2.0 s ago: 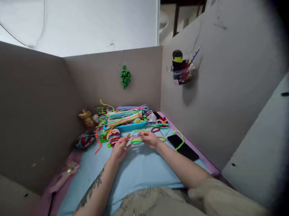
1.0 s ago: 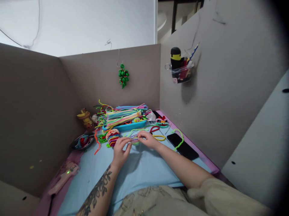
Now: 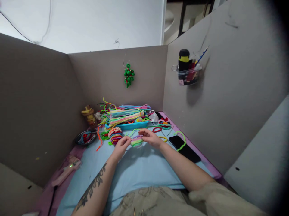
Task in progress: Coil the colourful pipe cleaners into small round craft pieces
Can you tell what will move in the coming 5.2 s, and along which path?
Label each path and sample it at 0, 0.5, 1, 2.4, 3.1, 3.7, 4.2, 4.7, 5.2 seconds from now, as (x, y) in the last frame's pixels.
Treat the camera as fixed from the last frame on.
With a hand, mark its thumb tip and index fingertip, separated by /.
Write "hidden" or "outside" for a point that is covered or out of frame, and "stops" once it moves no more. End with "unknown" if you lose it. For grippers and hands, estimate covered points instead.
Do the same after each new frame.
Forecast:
pastel striped pipe cleaner coil: (136, 141) (137, 145) (140, 133) (134, 143) stops
left hand: (132, 140)/(132, 142) (136, 143)/(135, 146) (129, 137)/(130, 140) (130, 142)/(132, 143) (129, 139)/(128, 138) (129, 142)/(130, 142) (130, 140)/(131, 139) (132, 142)/(130, 134) (132, 142)/(131, 139)
right hand: (142, 139)/(139, 134) (137, 143)/(137, 143) (142, 134)/(142, 135) (136, 145)/(136, 144) (137, 143)/(134, 142) (134, 147)/(132, 147) (135, 148)/(133, 147) (134, 145)/(133, 145) (134, 146)/(133, 146)

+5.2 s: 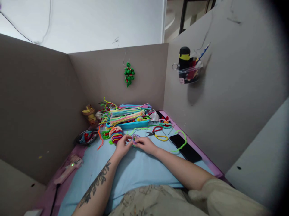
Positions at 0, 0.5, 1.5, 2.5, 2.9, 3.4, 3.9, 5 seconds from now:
left hand: (133, 141)/(132, 138) (133, 142)/(131, 139) (135, 143)/(134, 148) (135, 143)/(131, 138) (134, 142)/(129, 139) (133, 141)/(129, 137) (133, 140)/(132, 139) (132, 143)/(132, 143)

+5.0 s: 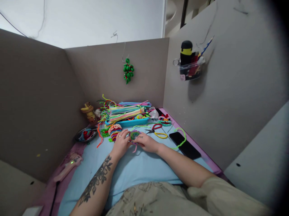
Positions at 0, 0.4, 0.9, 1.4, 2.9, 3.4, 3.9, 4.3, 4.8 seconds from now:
left hand: (132, 141)/(132, 140) (133, 142)/(134, 142) (133, 141)/(134, 140) (133, 140)/(132, 141) (130, 136)/(129, 138) (129, 136)/(127, 136) (131, 138)/(129, 137) (133, 139)/(131, 138) (131, 140)/(131, 140)
right hand: (138, 144)/(133, 143) (139, 142)/(135, 140) (137, 143)/(136, 143) (139, 137)/(139, 138) (139, 135)/(140, 137) (136, 143)/(136, 144) (136, 140)/(136, 141) (136, 141)/(136, 141) (135, 146)/(136, 146)

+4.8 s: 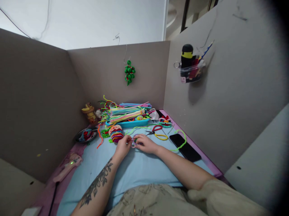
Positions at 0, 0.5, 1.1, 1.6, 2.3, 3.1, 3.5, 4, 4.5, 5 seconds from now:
right hand: (135, 147)/(136, 147) (136, 145)/(137, 144) (135, 144)/(138, 145) (136, 146)/(134, 140) (137, 146)/(136, 142) (136, 141)/(135, 142) (138, 142)/(136, 142) (135, 143)/(136, 143) (136, 144)/(136, 145) (135, 145)/(133, 138)

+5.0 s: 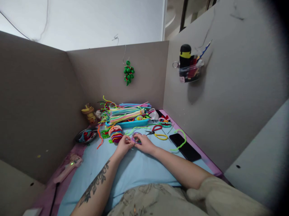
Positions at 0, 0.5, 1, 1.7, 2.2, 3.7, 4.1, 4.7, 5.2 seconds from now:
left hand: (135, 142)/(130, 140) (134, 146)/(130, 140) (134, 143)/(135, 139) (135, 145)/(133, 143) (135, 144)/(133, 144) (133, 141)/(132, 144) (133, 141)/(133, 143) (135, 142)/(135, 144) (134, 141)/(134, 141)
right hand: (135, 145)/(133, 138) (136, 142)/(134, 141) (136, 143)/(135, 143) (139, 142)/(137, 142) (138, 143)/(137, 143) (140, 140)/(140, 141) (141, 140)/(140, 141) (137, 141)/(139, 142) (138, 140)/(140, 141)

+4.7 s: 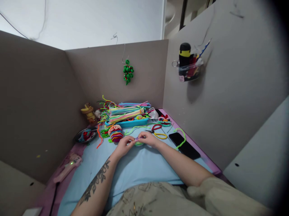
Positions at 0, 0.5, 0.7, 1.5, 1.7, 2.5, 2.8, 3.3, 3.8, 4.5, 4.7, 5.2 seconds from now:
pastel striped pipe cleaner coil: (138, 142) (137, 140) (137, 141) (140, 146) (140, 147) (137, 139) (136, 140) (136, 138) (135, 142) (136, 140) (136, 142) (133, 136)
left hand: (135, 141)/(135, 143) (134, 140)/(133, 141) (133, 140)/(133, 140) (135, 146)/(137, 146) (134, 148)/(136, 149) (134, 147)/(135, 143) (135, 143)/(134, 143) (131, 140)/(127, 137) (130, 138)/(131, 141) (134, 140)/(135, 135) (134, 141)/(133, 141) (129, 136)/(131, 133)
right hand: (137, 140)/(139, 141) (138, 139)/(139, 140) (138, 140)/(139, 141) (140, 144)/(140, 143) (139, 146)/(140, 146) (137, 144)/(137, 145) (137, 142)/(137, 142) (142, 134)/(137, 134) (141, 145)/(138, 140) (136, 143)/(137, 142) (136, 143)/(135, 138) (137, 143)/(134, 137)

